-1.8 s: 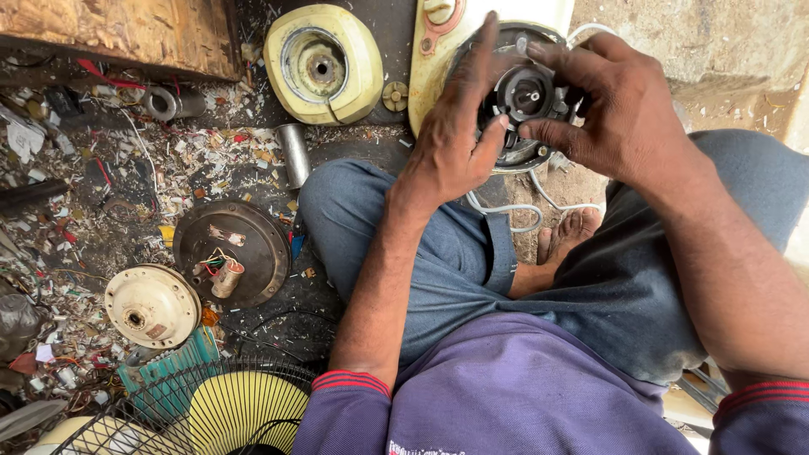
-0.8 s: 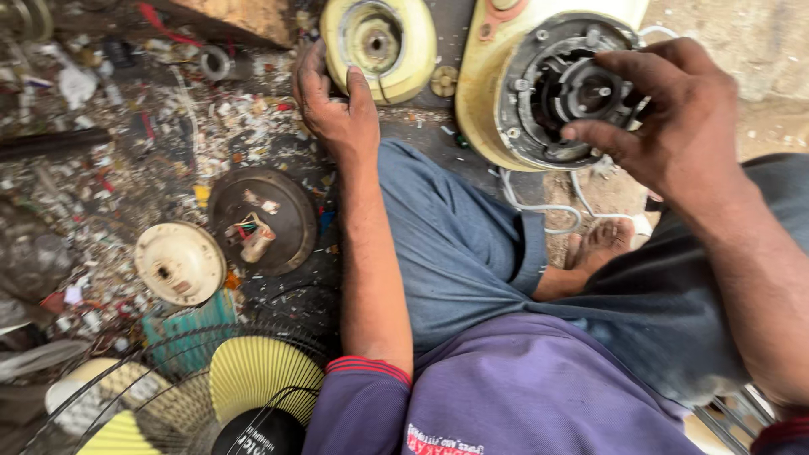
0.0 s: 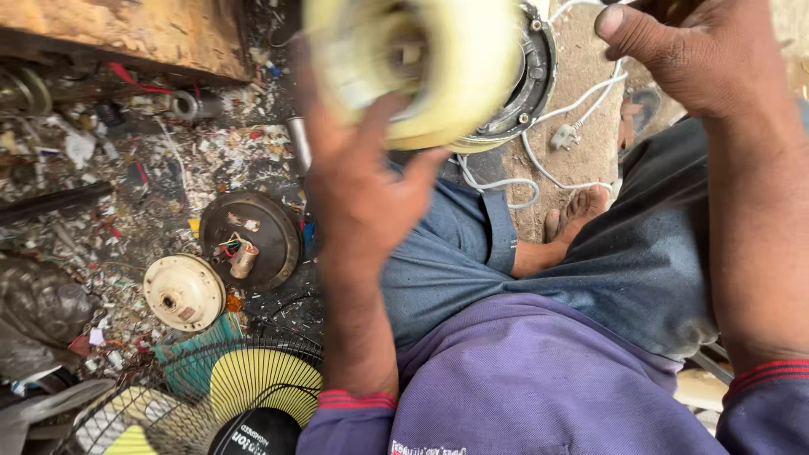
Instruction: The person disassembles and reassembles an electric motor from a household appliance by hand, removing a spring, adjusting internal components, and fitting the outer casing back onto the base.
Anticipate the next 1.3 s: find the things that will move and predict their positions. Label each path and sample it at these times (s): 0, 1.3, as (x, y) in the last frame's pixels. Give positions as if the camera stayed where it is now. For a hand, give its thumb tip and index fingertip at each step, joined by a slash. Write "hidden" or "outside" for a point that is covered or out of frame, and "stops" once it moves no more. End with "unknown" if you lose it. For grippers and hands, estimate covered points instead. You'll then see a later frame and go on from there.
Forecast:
pale yellow mixer top cover: (411, 61) (497, 77)
left hand: (437, 150)/(404, 99) (458, 98)/(416, 31)
right hand: (606, 30)/(622, 11) (551, 58)/(551, 35)

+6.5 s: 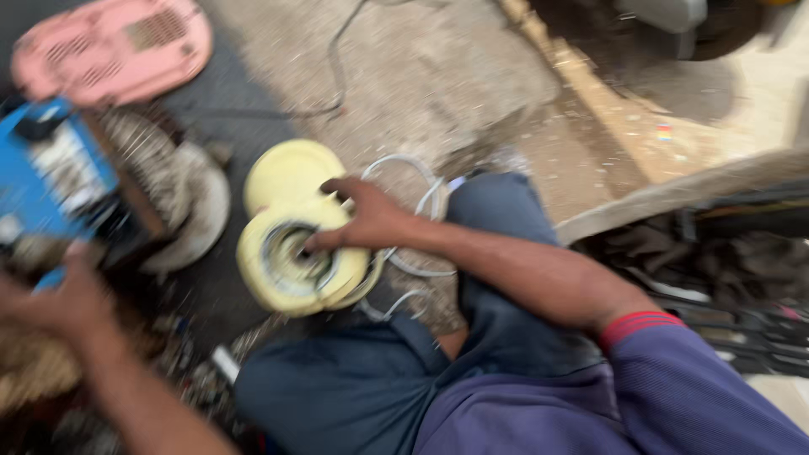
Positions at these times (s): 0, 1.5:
pale yellow mixer top cover: (301, 257) (315, 240)
left hand: (77, 249)/outside (287, 286)/(256, 268)
right hand: (313, 248)/(325, 187) (322, 225)/(333, 193)

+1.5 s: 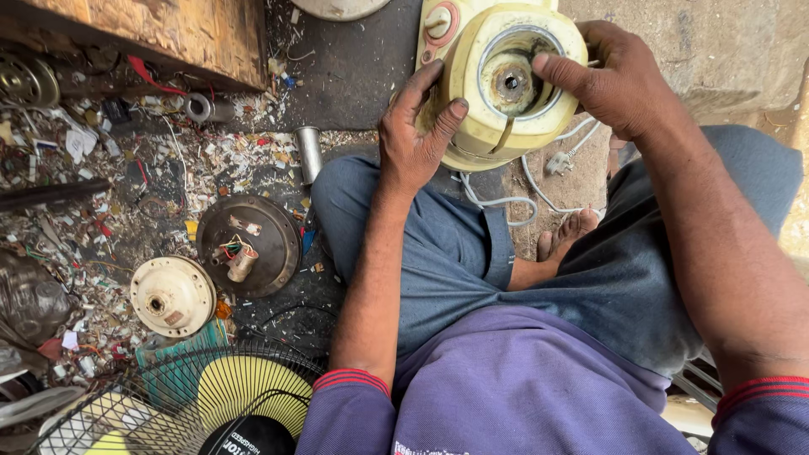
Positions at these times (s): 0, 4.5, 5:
cream mixer base with motor and cord: (465, 51) (527, 131) (524, 125)
left hand: (462, 106)/(437, 64) (460, 140)/(464, 136) (458, 136)/(460, 134)

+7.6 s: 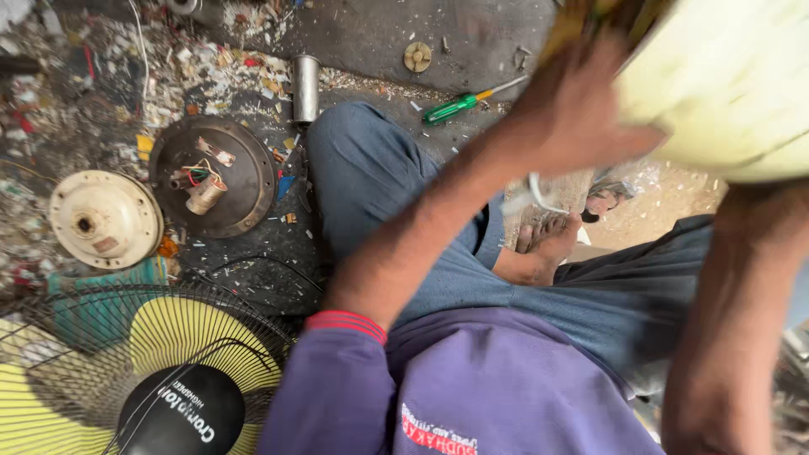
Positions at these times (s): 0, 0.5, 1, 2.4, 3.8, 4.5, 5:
pale yellow mixer top cover: (774, 162) (645, 68) hidden hidden hidden hidden hidden
cream mixer base with motor and cord: (702, 82) (610, 12) outside outside outside outside outside
left hand: (652, 127)/(636, 41) outside outside (557, 1)/(537, 20) (558, 9)/(547, 30) (561, 30)/(551, 33) (583, 14)/(562, 1)
right hand: outside/(795, 78) (700, 52)/(656, 2) (575, 30)/outside outside (669, 51)/(668, 49) (696, 17)/outside outside

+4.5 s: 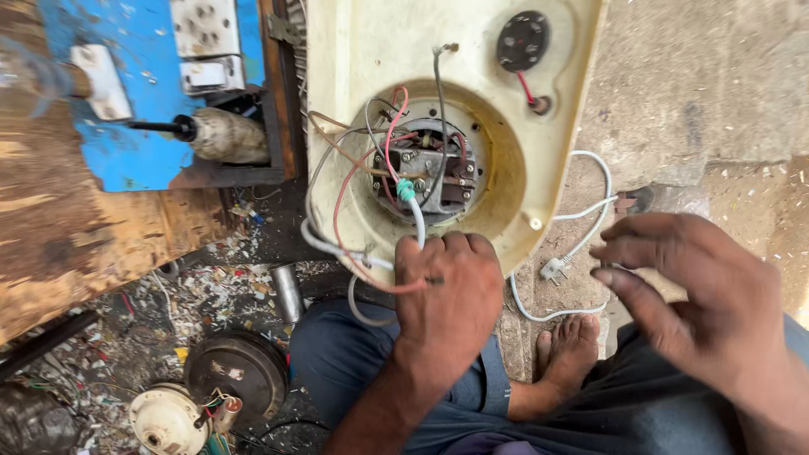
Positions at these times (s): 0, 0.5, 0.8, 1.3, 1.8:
cream mixer base with motor and cord: (442, 126) (452, 142) (444, 154) (432, 191) (453, 211)
left hand: (476, 264)/(469, 261) (486, 268)/(465, 248) (448, 282)/(434, 269) (455, 264)/(448, 267) (452, 249)/(452, 249)
right hand: (605, 277)/(608, 250) (519, 214)/(527, 208) (520, 209)/(528, 203) (543, 189)/(538, 189) (522, 243)/(530, 237)

